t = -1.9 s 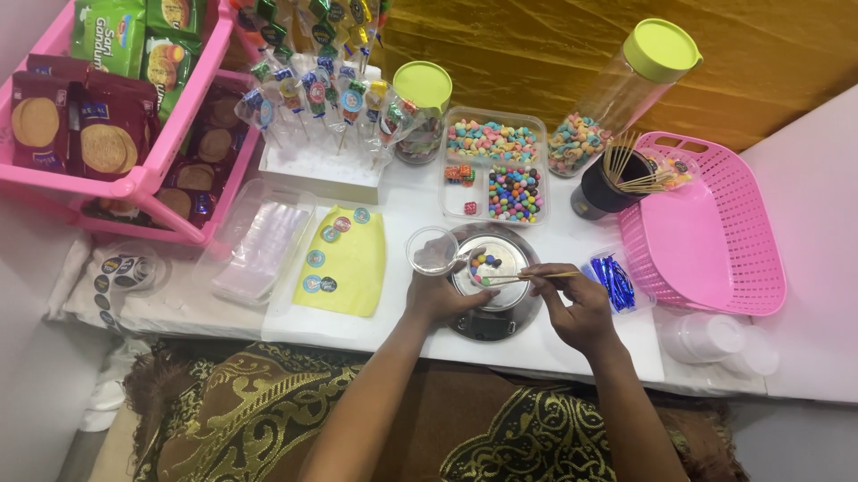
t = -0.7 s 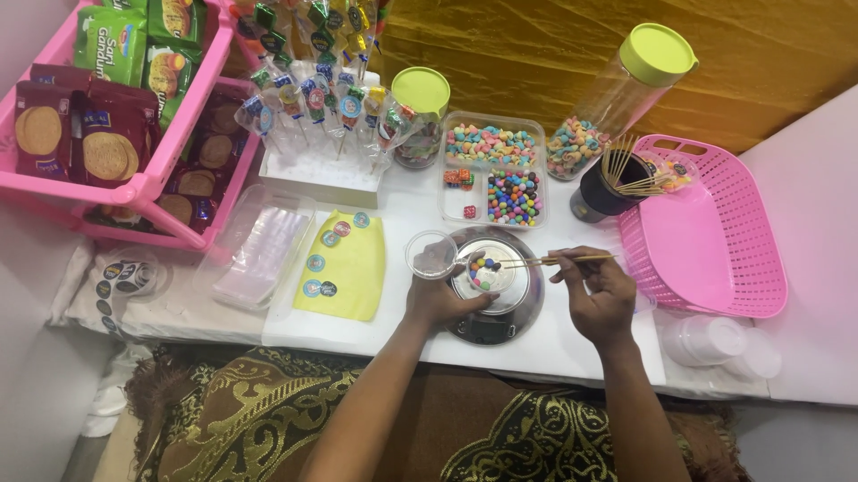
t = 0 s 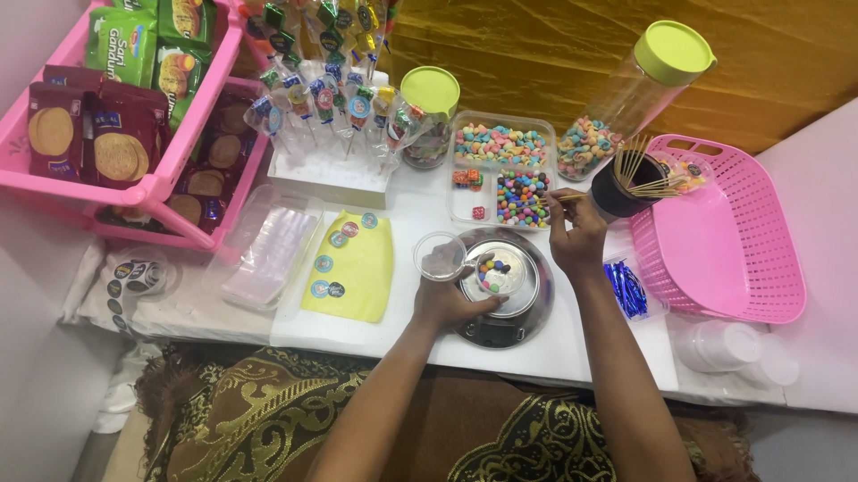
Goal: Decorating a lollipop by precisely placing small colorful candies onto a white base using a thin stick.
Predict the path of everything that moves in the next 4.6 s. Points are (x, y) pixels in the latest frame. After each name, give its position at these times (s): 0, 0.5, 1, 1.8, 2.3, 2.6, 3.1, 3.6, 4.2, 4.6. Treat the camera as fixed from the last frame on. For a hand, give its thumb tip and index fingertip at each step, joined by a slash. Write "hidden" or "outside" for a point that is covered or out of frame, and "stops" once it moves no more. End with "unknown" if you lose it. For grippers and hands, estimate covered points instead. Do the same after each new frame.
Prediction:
pair of thin wooden sticks: (560, 197) (562, 199) (583, 202) (554, 221) (549, 227) stops
right hand: (552, 198)/(553, 196) (552, 196)/(552, 195) (577, 199)/(579, 196) (558, 216)/(559, 211) (557, 224)/(555, 218) (559, 227)/(558, 223) (561, 228)/(560, 225) (564, 226)/(564, 223) (558, 230)/(557, 226) (553, 229)/(552, 226)

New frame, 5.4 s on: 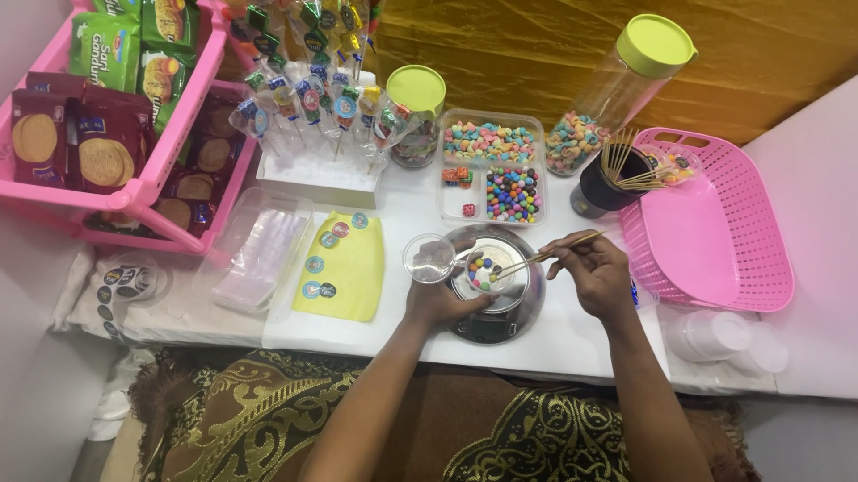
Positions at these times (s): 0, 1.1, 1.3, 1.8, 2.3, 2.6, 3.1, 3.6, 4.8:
pair of thin wooden sticks: (547, 254) (572, 233) (579, 202) (544, 189) (536, 192) (550, 193) (560, 243) (533, 267) (526, 267)
small green candy: hidden hidden hidden hidden hidden hidden (497, 251) (488, 284) (488, 285)
right hand: (562, 248)/(561, 245) (572, 235)/(570, 229) (574, 199)/(577, 194) (534, 189)/(534, 185) (528, 192)/(526, 190) (545, 192)/(545, 189) (578, 239)/(576, 236) (538, 268)/(534, 263) (529, 267)/(525, 260)

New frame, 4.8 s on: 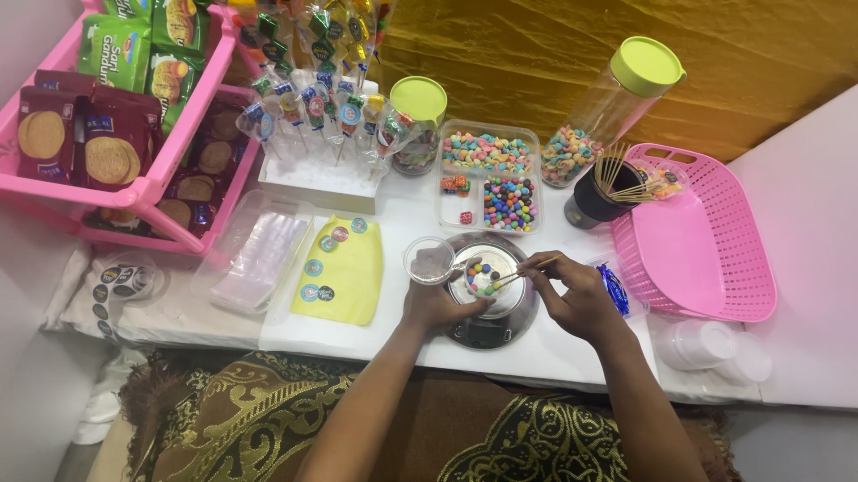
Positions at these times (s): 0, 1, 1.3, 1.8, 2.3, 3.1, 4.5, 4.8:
pair of thin wooden sticks: (526, 272) (564, 244) (559, 219) (554, 205) (554, 204) (548, 211) (532, 283) (534, 284)
right hand: (529, 272)/(524, 265) (571, 242)/(570, 236) (558, 215)/(560, 211) (545, 204)/(543, 203) (549, 202)/(546, 201) (540, 210)/(538, 210) (539, 280)/(537, 280) (543, 282)/(540, 277)

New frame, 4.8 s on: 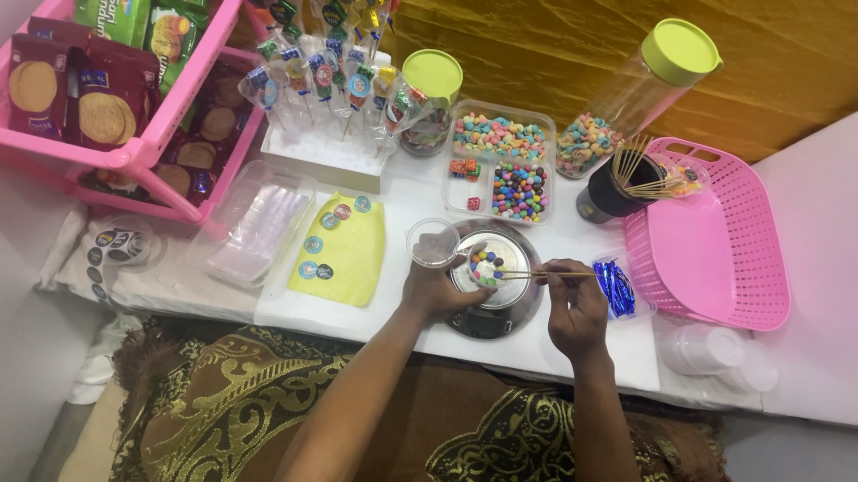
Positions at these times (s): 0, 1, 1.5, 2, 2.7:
pair of thin wooden sticks: (544, 274) (541, 280) (544, 284) (588, 246) (578, 204)
left hand: (483, 298)/(475, 256) (489, 296)/(481, 248) (491, 296)/(481, 246) (490, 296)/(477, 255) (487, 292)/(468, 232)
right hand: (555, 273)/(551, 268) (541, 279)/(536, 277) (544, 283)/(540, 281) (605, 251)/(611, 249) (574, 202)/(580, 194)

